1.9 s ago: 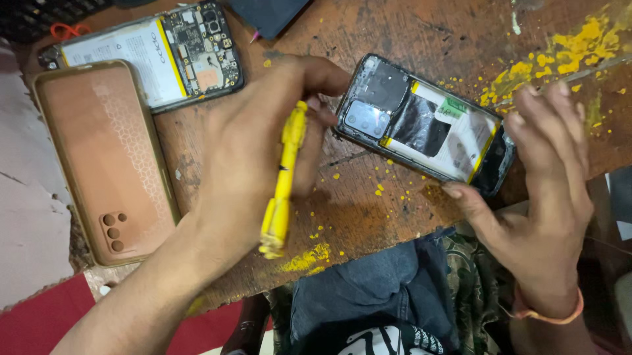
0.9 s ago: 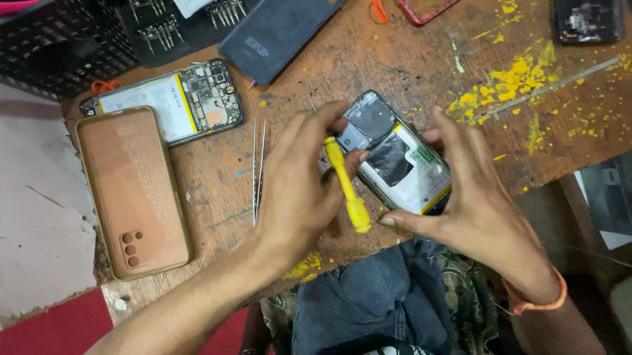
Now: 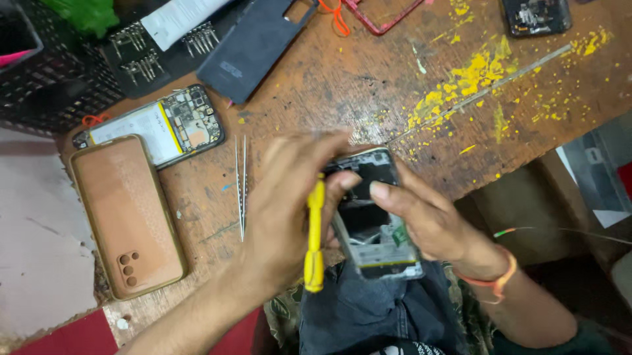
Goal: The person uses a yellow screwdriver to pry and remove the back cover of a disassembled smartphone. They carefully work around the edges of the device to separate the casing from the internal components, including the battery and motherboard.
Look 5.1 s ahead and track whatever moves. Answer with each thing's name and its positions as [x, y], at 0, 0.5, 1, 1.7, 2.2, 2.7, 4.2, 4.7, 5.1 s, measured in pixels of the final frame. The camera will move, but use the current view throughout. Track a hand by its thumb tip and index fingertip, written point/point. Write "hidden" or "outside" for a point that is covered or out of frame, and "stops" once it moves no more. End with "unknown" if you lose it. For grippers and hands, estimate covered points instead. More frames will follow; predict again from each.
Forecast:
black smartphone with exposed battery and green sticker: [375, 215] [385, 220] [381, 227] [380, 230] [376, 227] [378, 230] [376, 234] [372, 234] [380, 237]
yellow screwdriver: [315, 229] [325, 247] [320, 233] [317, 236] [311, 229] [312, 235] [312, 240] [312, 238] [320, 242]
left hand: [350, 180]/[342, 138] [369, 199]/[351, 200] [366, 186]/[347, 193] [369, 189]/[353, 189] [364, 184]/[345, 188] [362, 196]/[344, 192] [359, 195]/[341, 196] [361, 194]/[344, 190] [368, 198]/[353, 199]
right hand: [378, 189]/[350, 154] [373, 202]/[364, 151] [369, 206]/[356, 161] [370, 210]/[356, 162] [371, 210]/[359, 160] [373, 213]/[357, 159] [371, 214]/[358, 164] [372, 214]/[360, 163] [377, 213]/[361, 160]

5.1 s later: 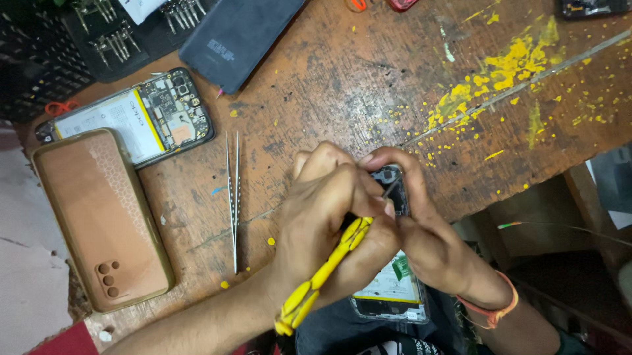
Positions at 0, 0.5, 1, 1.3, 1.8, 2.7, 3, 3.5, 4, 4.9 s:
black smartphone with exposed battery and green sticker: [397, 256] [390, 248] [392, 247] [397, 255] [393, 248] [387, 246] [391, 250] [397, 255] [395, 259] [397, 263]
yellow screwdriver: [328, 266] [323, 260] [325, 265] [329, 267] [332, 265] [321, 268] [329, 272] [337, 283] [333, 285] [340, 287]
left hand: [385, 213]/[369, 218] [377, 213]/[365, 211] [379, 211]/[362, 209] [379, 216]/[366, 213] [374, 210]/[361, 206] [372, 211]/[357, 212] [371, 212]/[359, 208] [380, 221]/[363, 214] [374, 225]/[364, 220] [382, 233]/[370, 220]

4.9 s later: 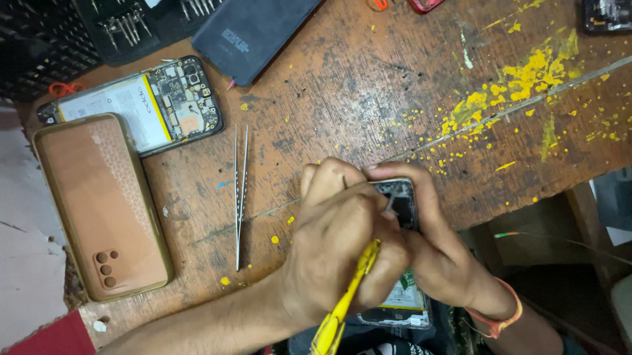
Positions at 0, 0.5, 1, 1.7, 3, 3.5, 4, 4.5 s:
black smartphone with exposed battery and green sticker: [407, 268] [405, 267] [410, 207] [379, 229] [379, 224] [376, 216] [382, 232] [375, 232]
yellow screwdriver: [351, 290] [345, 285] [323, 234] [335, 211] [324, 185] [309, 205] [318, 214] [309, 204]
left hand: [394, 237]/[386, 223] [411, 222]/[389, 216] [396, 186]/[388, 156] [382, 175]/[371, 166] [371, 163]/[363, 153] [370, 166]/[363, 147] [379, 177]/[369, 155] [370, 173]/[358, 154]
right hand: [390, 225]/[383, 173] [396, 224]/[389, 164] [449, 163]/[440, 113] [436, 138]/[438, 120] [471, 118]/[461, 107] [458, 152]/[448, 119] [462, 157]/[471, 139] [442, 166]/[462, 141]

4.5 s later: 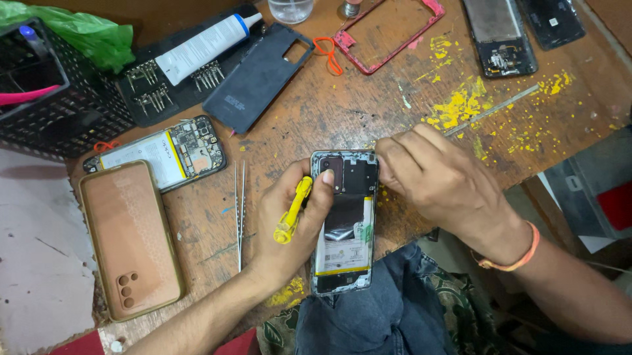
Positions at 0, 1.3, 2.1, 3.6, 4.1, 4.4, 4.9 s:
black smartphone with exposed battery and green sticker: [344, 222] [341, 225] [334, 216] [333, 213] [332, 220] [336, 215] [355, 220]
yellow screwdriver: [294, 207] [295, 209] [270, 199] [260, 197] [249, 195] [263, 206] [279, 235]
left hand: [331, 176]/[326, 171] [330, 181]/[328, 175] [313, 173]/[318, 174] [309, 174]/[315, 171] [303, 174]/[314, 168] [311, 176]/[320, 171] [319, 187]/[336, 170]
right hand: [381, 168]/[384, 147] [374, 167]/[374, 155] [391, 175]/[394, 165] [386, 206]/[388, 196] [386, 193]/[384, 181] [385, 193]/[374, 180] [393, 189]/[380, 183]

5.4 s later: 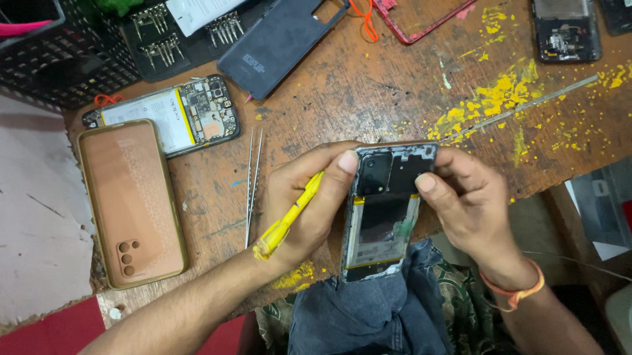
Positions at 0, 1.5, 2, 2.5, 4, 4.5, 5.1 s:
black smartphone with exposed battery and green sticker: [385, 210] [496, 175] [611, 264] outside [471, 280] [416, 221] [367, 243]
yellow screwdriver: [292, 213] [319, 233] [237, 173] stops
left hand: [350, 160]/[370, 153] [325, 187]/[335, 157] [409, 221]/[400, 167] [467, 156]/[415, 73] [369, 271]/[303, 184] [357, 309]/[297, 207] [348, 340]/[293, 236]
right hand: [423, 179]/[417, 168] [524, 70]/[518, 67] [612, 148]/[608, 144] outside [487, 163]/[485, 149] [453, 171]/[462, 152] [484, 172]/[490, 154]

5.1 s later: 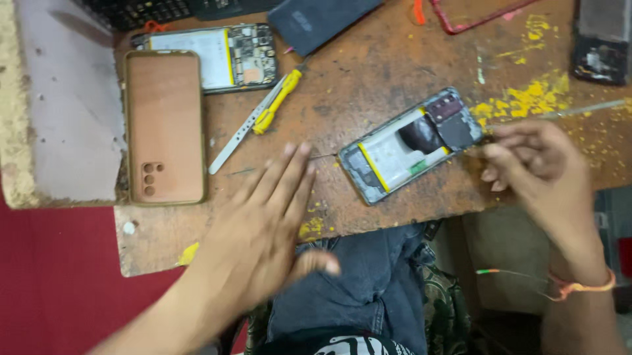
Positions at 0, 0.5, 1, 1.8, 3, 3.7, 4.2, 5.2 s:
black smartphone with exposed battery and green sticker: [410, 145] [410, 145] [430, 152] [415, 134] [389, 149] stops
yellow screwdriver: [279, 99] [279, 99] [279, 99] [279, 99] [279, 99] [279, 99] [279, 99] [330, 90]
left hand: [337, 268]/[303, 166] [294, 260]/[249, 173] [383, 229]/[369, 126] [406, 205]/[418, 126] [284, 233]/[264, 234] [299, 258]/[291, 247] [244, 192]/[249, 156] [312, 86]/[323, 43]
right hand: [491, 148]/[500, 134] [494, 250]/[512, 241] [399, 338]/[420, 302] [391, 315]/[426, 280] [424, 223]/[442, 226] [378, 267]/[405, 239] [380, 264]/[394, 245] [426, 324]/[406, 283]

